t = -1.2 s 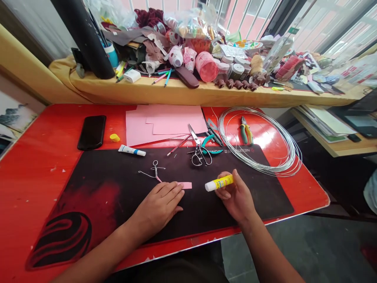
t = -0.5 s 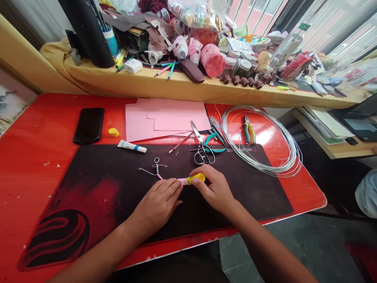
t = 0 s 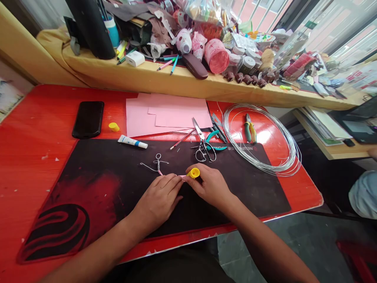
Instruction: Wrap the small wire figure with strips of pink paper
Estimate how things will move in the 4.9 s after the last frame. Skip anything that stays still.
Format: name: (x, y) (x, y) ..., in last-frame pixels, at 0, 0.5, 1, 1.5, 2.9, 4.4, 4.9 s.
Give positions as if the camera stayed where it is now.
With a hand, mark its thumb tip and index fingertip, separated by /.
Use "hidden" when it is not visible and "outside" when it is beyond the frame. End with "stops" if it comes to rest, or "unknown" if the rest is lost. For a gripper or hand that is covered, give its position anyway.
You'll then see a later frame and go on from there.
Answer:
yellow glue stick: (193, 174) (197, 176) (201, 172) (200, 174) (211, 175) (193, 172) (192, 172)
right hand: (184, 176)/(187, 175) (188, 177)/(190, 176) (193, 174)/(194, 173) (191, 175)/(193, 175) (205, 174)/(204, 176) (184, 174)/(185, 172) (183, 174)/(186, 174)

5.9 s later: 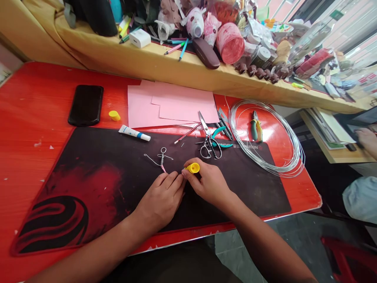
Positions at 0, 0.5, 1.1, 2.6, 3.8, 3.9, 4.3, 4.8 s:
yellow glue stick: (192, 168) (202, 169) (199, 169) (224, 175) (220, 177) (221, 178) (218, 177) (205, 176)
pink paper strip: (188, 174) (188, 174) (188, 174) (197, 173) (197, 177) stops
left hand: (184, 190)/(188, 179) (184, 190)/(187, 178) (184, 190)/(188, 178) (194, 176)/(194, 168) (189, 177)/(191, 169) (190, 176)/(191, 171) (187, 183)/(189, 180) (187, 183)/(188, 179)
right hand: (185, 170)/(185, 169) (193, 170)/(194, 169) (190, 170)/(191, 169) (226, 171)/(218, 172) (220, 175)/(213, 174) (220, 175)/(213, 174) (217, 174)/(212, 174) (197, 176)/(197, 173)

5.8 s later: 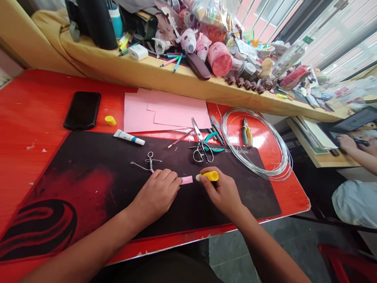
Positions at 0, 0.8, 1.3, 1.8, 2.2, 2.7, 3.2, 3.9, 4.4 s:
yellow glue stick: (208, 177) (200, 174) (204, 175) (200, 173) (208, 177) (199, 178) (210, 179) (205, 176) (192, 176)
right hand: (202, 175)/(201, 174) (192, 174)/(193, 172) (197, 175)/(196, 174) (191, 173)/(192, 172) (202, 177)/(201, 176) (190, 179)/(191, 178) (204, 177)/(203, 178) (199, 176)/(199, 176) (184, 177)/(185, 175)

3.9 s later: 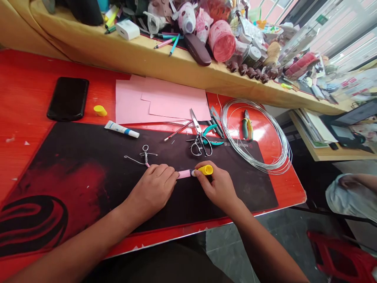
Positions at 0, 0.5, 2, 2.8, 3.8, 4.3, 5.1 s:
yellow glue stick: (204, 171) (189, 170) (200, 171) (193, 170) (204, 170) (182, 172) (197, 171)
left hand: (176, 180)/(178, 177) (175, 180)/(177, 177) (175, 180)/(178, 177) (172, 180)/(175, 179) (170, 181)/(173, 182) stops
right hand: (197, 171)/(197, 170) (182, 172)/(182, 170) (191, 171)/(192, 172) (184, 172)/(185, 172) (198, 168)/(197, 168) (174, 175)/(174, 172) (188, 173)/(188, 171)

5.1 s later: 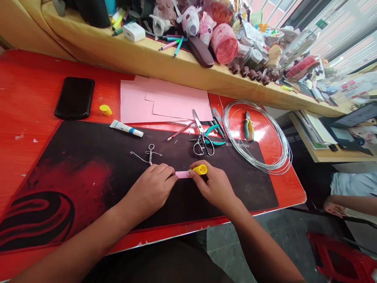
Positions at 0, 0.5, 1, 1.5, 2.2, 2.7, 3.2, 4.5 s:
yellow glue stick: (200, 170) (201, 173) (216, 177) (210, 182) (212, 175) (208, 173) (223, 165) (225, 153)
pink paper strip: (183, 175) (183, 175) (197, 178) (190, 177) (179, 167) (203, 184) (192, 175) (181, 175)
left hand: (171, 180)/(176, 180) (174, 179)/(176, 181) (178, 179)/(176, 180) (186, 177)/(187, 173) (179, 171)/(177, 168) (206, 187)/(204, 189) (192, 177)/(192, 176) (180, 176)/(181, 174)
right hand: (191, 172)/(191, 170) (193, 174)/(193, 172) (210, 175)/(207, 175) (203, 184)/(199, 179) (220, 174)/(208, 170) (206, 183)/(201, 171) (215, 169)/(217, 165) (228, 163)/(226, 164)

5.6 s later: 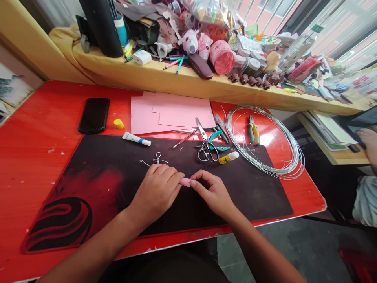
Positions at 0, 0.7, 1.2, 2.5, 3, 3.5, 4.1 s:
pink paper strip: (185, 182) (187, 175) (186, 177) (184, 179) (192, 165) (187, 158) (182, 165)
small wire figure: (158, 160) (158, 160) (158, 164) (154, 162) (163, 162) (175, 169) (173, 170)
left hand: (180, 181)/(183, 180) (149, 166)/(153, 162) (149, 168)/(147, 170) (158, 166)/(149, 161) (170, 160)/(169, 161) (181, 167)/(177, 163) (179, 165)/(180, 161)
right hand: (190, 180)/(191, 184) (196, 175)/(198, 181) (195, 178)/(197, 185) (193, 179)/(194, 186) (203, 165)/(202, 173) (197, 160)/(196, 168) (191, 165)/(191, 173)

